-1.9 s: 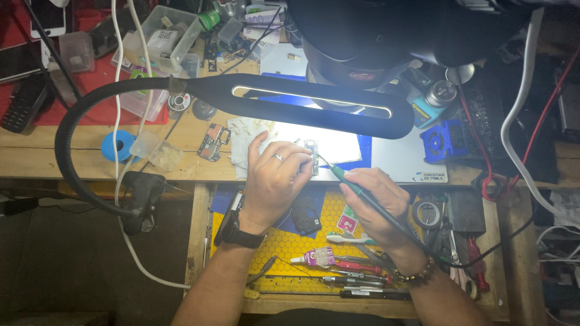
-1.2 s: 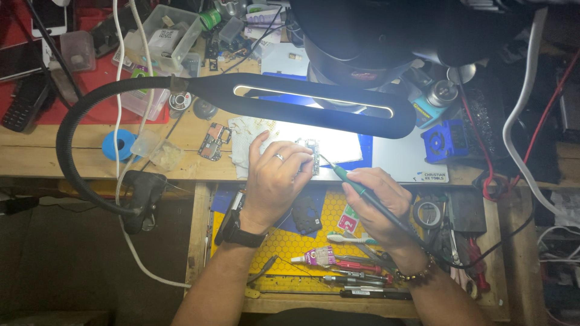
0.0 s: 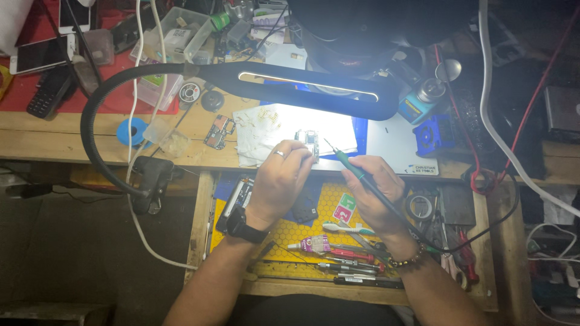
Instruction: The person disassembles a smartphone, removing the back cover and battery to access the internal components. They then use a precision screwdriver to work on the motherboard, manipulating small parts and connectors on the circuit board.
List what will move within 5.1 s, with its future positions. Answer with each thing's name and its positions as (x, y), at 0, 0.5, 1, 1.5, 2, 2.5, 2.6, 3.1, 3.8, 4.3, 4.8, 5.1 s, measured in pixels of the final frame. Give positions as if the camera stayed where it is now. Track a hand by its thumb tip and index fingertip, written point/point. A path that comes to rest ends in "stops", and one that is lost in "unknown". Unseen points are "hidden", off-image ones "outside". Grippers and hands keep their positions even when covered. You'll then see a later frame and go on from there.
right hand: (345, 171)/(351, 160) (347, 176)/(352, 166) (341, 179)/(346, 168) stops

